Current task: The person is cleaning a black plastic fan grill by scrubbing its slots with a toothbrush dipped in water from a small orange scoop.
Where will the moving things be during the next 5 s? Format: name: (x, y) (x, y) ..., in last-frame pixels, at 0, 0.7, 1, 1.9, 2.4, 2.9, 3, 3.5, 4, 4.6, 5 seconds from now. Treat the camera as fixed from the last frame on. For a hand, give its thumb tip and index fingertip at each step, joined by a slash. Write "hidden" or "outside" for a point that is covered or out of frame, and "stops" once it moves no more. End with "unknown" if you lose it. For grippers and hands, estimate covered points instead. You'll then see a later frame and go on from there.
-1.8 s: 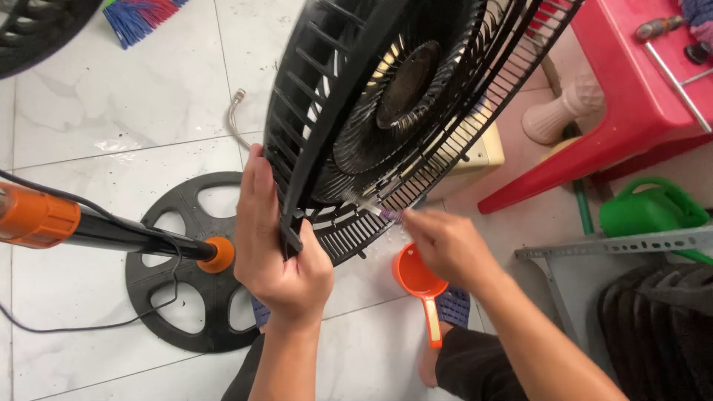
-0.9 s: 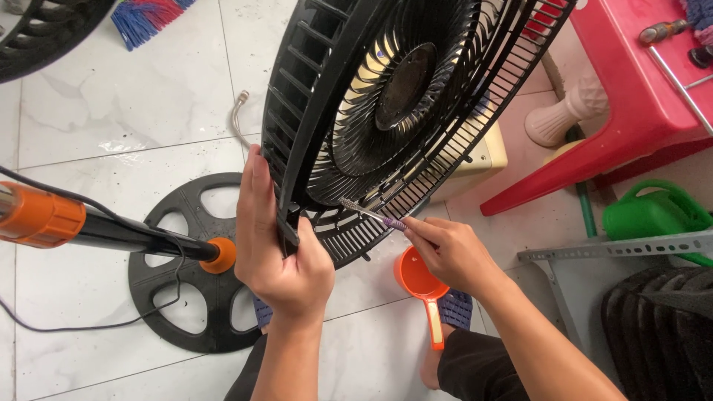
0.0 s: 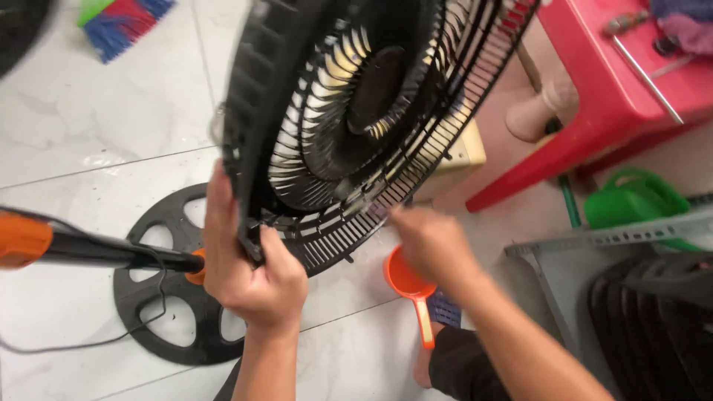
black plastic fan grill: (368, 105) (367, 107) (368, 105) (353, 116) (329, 123) (338, 121) (339, 121) (343, 116) (352, 114) (360, 108) (378, 109)
purple and white toothbrush: (377, 208) (379, 213) (367, 222) (440, 238) (429, 275) (393, 219) (384, 218) (379, 214) (390, 194) (391, 196) (383, 200)
left hand: (245, 217)/(229, 184) (246, 210)/(230, 179) (246, 211)/(228, 179) (240, 221)/(217, 182) (231, 214)/(207, 181) (238, 220)/(212, 184) (235, 216)/(217, 183) (236, 216)/(214, 180) (236, 216)/(217, 182) (235, 216)/(215, 182) (238, 201)/(214, 156)
right hand: (409, 226)/(400, 223) (400, 227)/(393, 217) (383, 235)/(380, 227) (452, 242)/(434, 237) (444, 277)/(442, 279) (414, 232)/(407, 220) (403, 229)/(398, 222) (397, 227)/(391, 212) (407, 208)/(405, 206) (424, 214)/(405, 198) (400, 214)/(395, 205)

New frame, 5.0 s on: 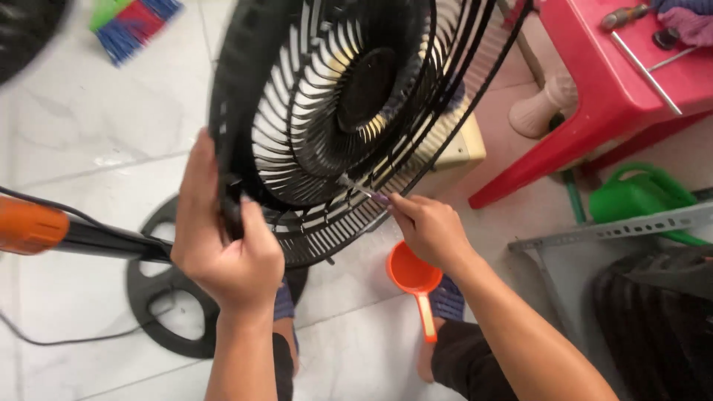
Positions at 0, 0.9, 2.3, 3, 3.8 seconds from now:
black plastic fan grill: (359, 102) (512, 74) (343, 82) stops
purple and white toothbrush: (377, 196) (393, 175) (440, 280) (397, 221) (345, 212)
left hand: (230, 191)/(206, 148) (382, 158)/(328, 33) (263, 211)/(218, 192) (260, 219)/(216, 187) (255, 224)/(217, 189)
right hand: (393, 209)/(389, 201) (409, 188)/(418, 208) (452, 285)/(451, 289) (411, 238)/(406, 223) (362, 226)/(372, 242)

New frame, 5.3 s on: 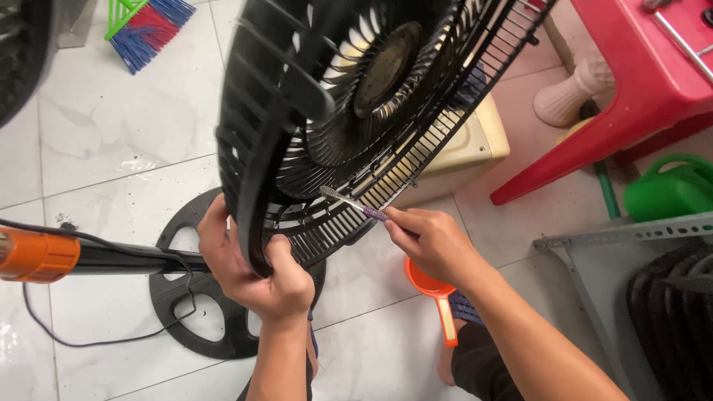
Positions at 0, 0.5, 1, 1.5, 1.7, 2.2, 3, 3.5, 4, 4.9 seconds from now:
black plastic fan grill: (370, 89) (375, 92) (371, 93) (366, 88) (367, 87) (386, 90) (378, 88) (372, 90) (368, 88) (364, 90)
purple and white toothbrush: (369, 211) (375, 207) (363, 216) (376, 206) (354, 214) (356, 213) (358, 213) (363, 215) (369, 218) (393, 210)
left hand: (272, 238)/(240, 204) (275, 240)/(223, 206) (276, 240)/(226, 204) (268, 237)/(223, 205) (274, 235)/(230, 197) (277, 218)/(246, 189) (282, 228)/(246, 192) (278, 225)/(241, 189) (270, 224)/(229, 188) (273, 226)/(231, 189)
right hand: (392, 224)/(388, 225) (393, 219)/(375, 221) (384, 232)/(375, 225) (397, 221)/(387, 205) (378, 232)/(361, 215) (379, 225)/(363, 206) (375, 224)/(362, 214) (380, 224)/(371, 224) (386, 229)/(377, 220) (408, 225)/(398, 213)

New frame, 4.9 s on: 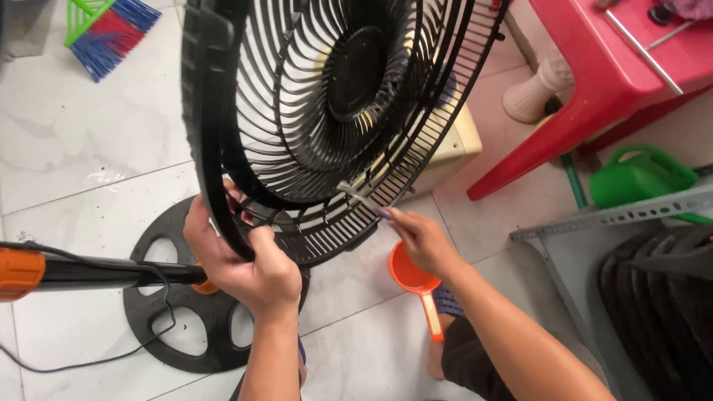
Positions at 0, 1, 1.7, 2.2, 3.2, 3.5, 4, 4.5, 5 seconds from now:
black plastic fan grill: (343, 89) (338, 94) (327, 124) (371, 121) (331, 113) (319, 111) (324, 114) (316, 115) (324, 111)
purple and white toothbrush: (377, 208) (369, 217) (360, 218) (423, 279) (380, 211) (370, 208) (380, 194) (393, 195) (383, 197)
left hand: (257, 228)/(213, 191) (260, 232)/(213, 204) (262, 238)/(216, 205) (249, 239)/(217, 195) (237, 220)/(202, 177) (231, 217)/(197, 179) (235, 212)/(211, 177) (228, 220)/(197, 178) (230, 219)/(203, 182)
right hand: (392, 222)/(381, 211) (382, 231)/(371, 219) (376, 231)/(375, 248) (437, 279)/(456, 286) (400, 224)/(390, 210) (390, 220)/(376, 208) (396, 208)/(392, 206) (412, 209)/(406, 197) (403, 208)/(396, 203)

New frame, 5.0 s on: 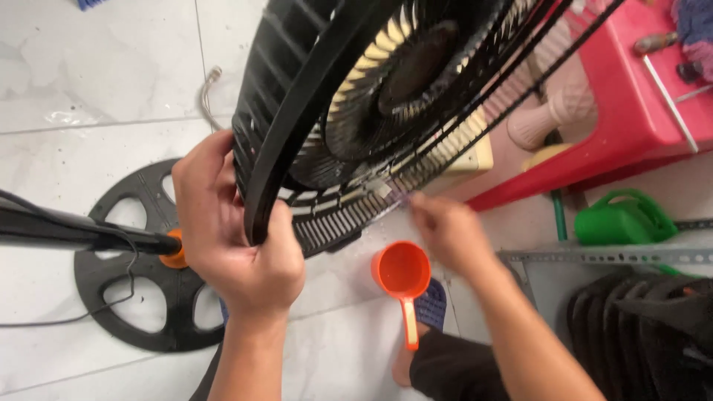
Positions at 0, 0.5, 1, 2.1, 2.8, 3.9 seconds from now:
black plastic fan grill: (403, 85) (427, 93) (418, 85) (398, 95) (401, 97) (429, 97)
purple and white toothbrush: (397, 196) (399, 198) (404, 213) (428, 210) (399, 207) (408, 206)
left hand: (261, 192)/(239, 140) (269, 184)/(257, 148) (263, 203)/(236, 148) (266, 197)/(238, 138) (264, 185)/(249, 143) (270, 195)/(260, 150)
right hand: (417, 211)/(409, 204) (414, 213)/(411, 202) (423, 222)/(410, 220) (446, 228)/(436, 215) (418, 222)/(409, 205) (429, 218)/(420, 209)

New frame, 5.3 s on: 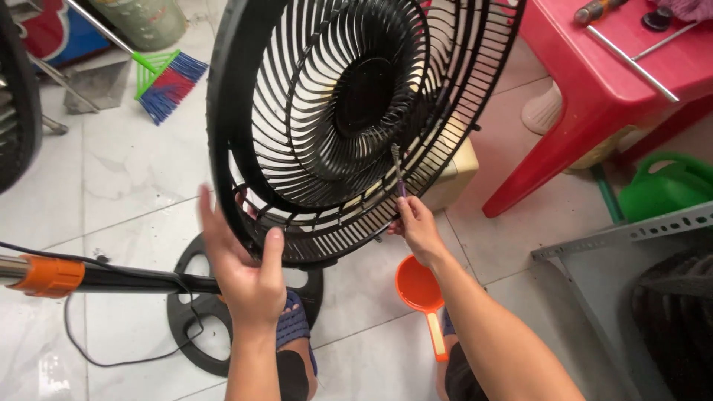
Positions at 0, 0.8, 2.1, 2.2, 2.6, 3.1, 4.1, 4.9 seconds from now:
black plastic fan grill: (359, 106) (348, 121) (323, 111) (321, 110) (321, 110) (322, 114) (330, 116) (326, 120)
purple and white toothbrush: (400, 184) (440, 290) (362, 219) (361, 216) (358, 217) (359, 217) (360, 208) (369, 204)
left hand: (274, 228)/(203, 190) (261, 229)/(241, 200) (242, 208)/(213, 191) (241, 208)/(212, 191) (243, 213)/(213, 196) (243, 212)/(213, 193) (247, 214)/(222, 189) (242, 211)/(220, 189)
right hand: (401, 199)/(396, 211) (456, 296)/(455, 300) (383, 232)/(381, 243) (383, 229)/(375, 237) (380, 232)/(363, 222) (380, 228)/(361, 223) (377, 216)/(368, 208) (388, 207)/(376, 206)

